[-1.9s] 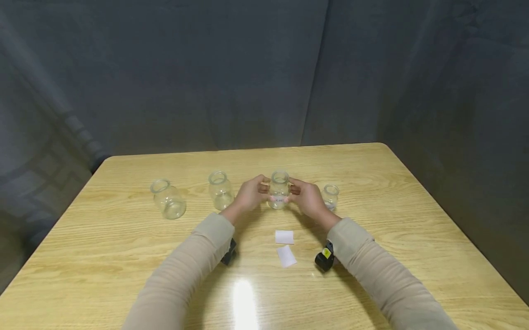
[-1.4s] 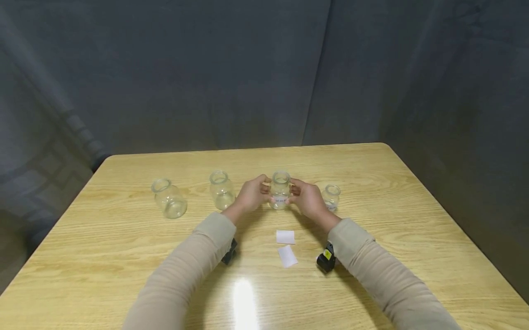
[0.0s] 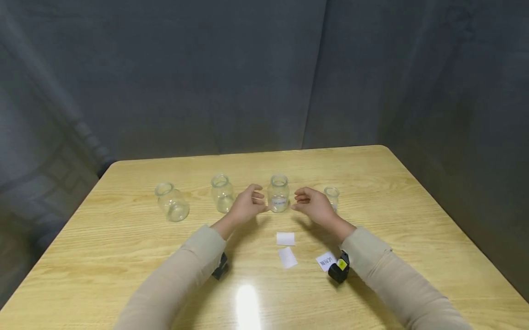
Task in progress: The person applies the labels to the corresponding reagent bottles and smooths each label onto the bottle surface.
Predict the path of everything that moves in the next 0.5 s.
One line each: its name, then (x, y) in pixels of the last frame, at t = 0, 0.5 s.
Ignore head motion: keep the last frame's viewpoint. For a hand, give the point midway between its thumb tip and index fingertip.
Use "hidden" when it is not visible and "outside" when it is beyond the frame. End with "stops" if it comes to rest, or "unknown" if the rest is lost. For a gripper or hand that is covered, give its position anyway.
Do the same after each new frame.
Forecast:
left hand: (268, 198) (282, 216)
right hand: (297, 200) (308, 213)

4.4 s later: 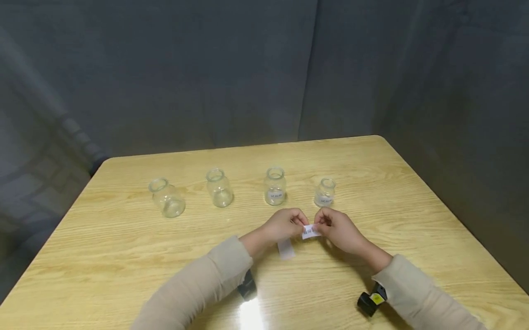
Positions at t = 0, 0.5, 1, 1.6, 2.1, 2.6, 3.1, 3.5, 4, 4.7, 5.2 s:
white printed label: (311, 231) (303, 211) (291, 214) (291, 216) (289, 223) (290, 226) (286, 220) (283, 225) (283, 227) (280, 226) (276, 228)
left hand: (308, 232) (299, 214) (290, 209) (287, 217) (284, 218) (284, 223) (280, 220) (286, 224) (284, 226) (275, 225) (267, 225)
right hand: (319, 228) (306, 219) (297, 216) (297, 213) (293, 219) (292, 221) (297, 217) (288, 222) (286, 224) stops

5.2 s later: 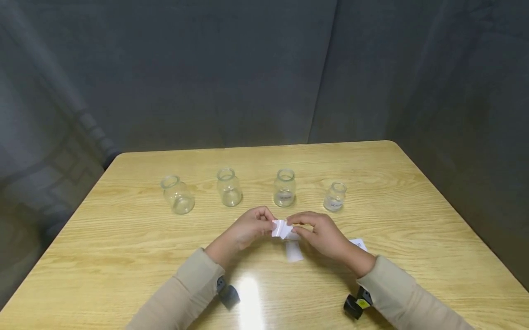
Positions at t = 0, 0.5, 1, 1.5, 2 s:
white printed label: (285, 230) (285, 232) (278, 229) (267, 226) (250, 217)
white label backing paper: (277, 229) (271, 232) (265, 246) stops
left hand: (276, 227) (272, 231) (268, 231) (264, 226) (246, 220)
right hand: (293, 230) (292, 231) (285, 226) (273, 223) (259, 215)

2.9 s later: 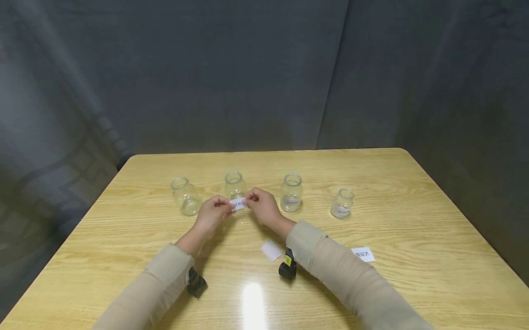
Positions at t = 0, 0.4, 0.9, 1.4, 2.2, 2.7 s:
left hand: (234, 207) (233, 204) (232, 202) (231, 201) (230, 194) (231, 196)
right hand: (246, 202) (245, 201) (244, 199) (245, 196) (244, 190) (246, 190)

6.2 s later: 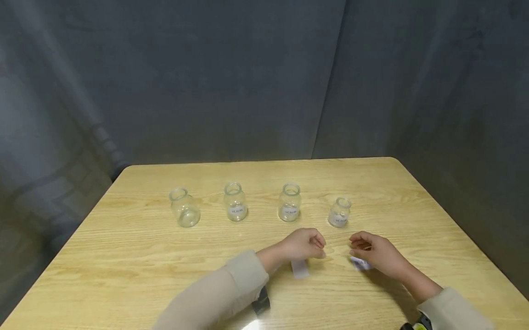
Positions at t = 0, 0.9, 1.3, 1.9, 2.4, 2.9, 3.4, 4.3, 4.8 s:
white printed label: (360, 263) (362, 263) (361, 264) (356, 253) (342, 242) (327, 225) (309, 216) (290, 229) (290, 236)
left hand: (330, 255) (350, 261) (357, 266) (351, 252) (339, 238) (322, 224) (306, 225) (283, 229) (283, 232)
right hand: (353, 249) (368, 266) (367, 267) (360, 251) (347, 240) (329, 232) (314, 220) (293, 227) (292, 232)

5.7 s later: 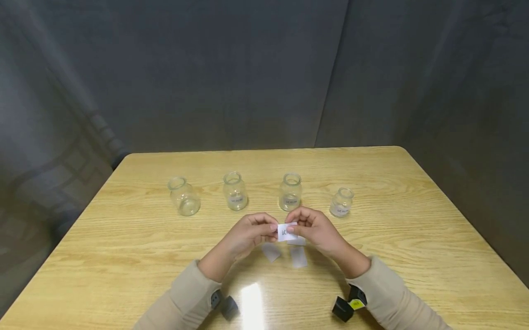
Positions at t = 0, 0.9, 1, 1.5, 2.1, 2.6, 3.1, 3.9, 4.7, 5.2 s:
white printed label: (288, 232) (284, 233) (283, 234) (275, 229) (275, 233) (273, 236) (269, 237) (265, 237) (261, 234) (246, 231)
white label backing paper: hidden hidden hidden hidden hidden hidden (263, 238) (250, 239) (240, 239) (235, 239)
left hand: (279, 229) (278, 232) (279, 233) (270, 230) (278, 235) (274, 237) (263, 236) (249, 239) (238, 238) (238, 233)
right hand: (289, 228) (287, 230) (286, 231) (289, 230) (279, 238) (277, 238) (273, 240) (272, 236) (265, 228) (249, 224)

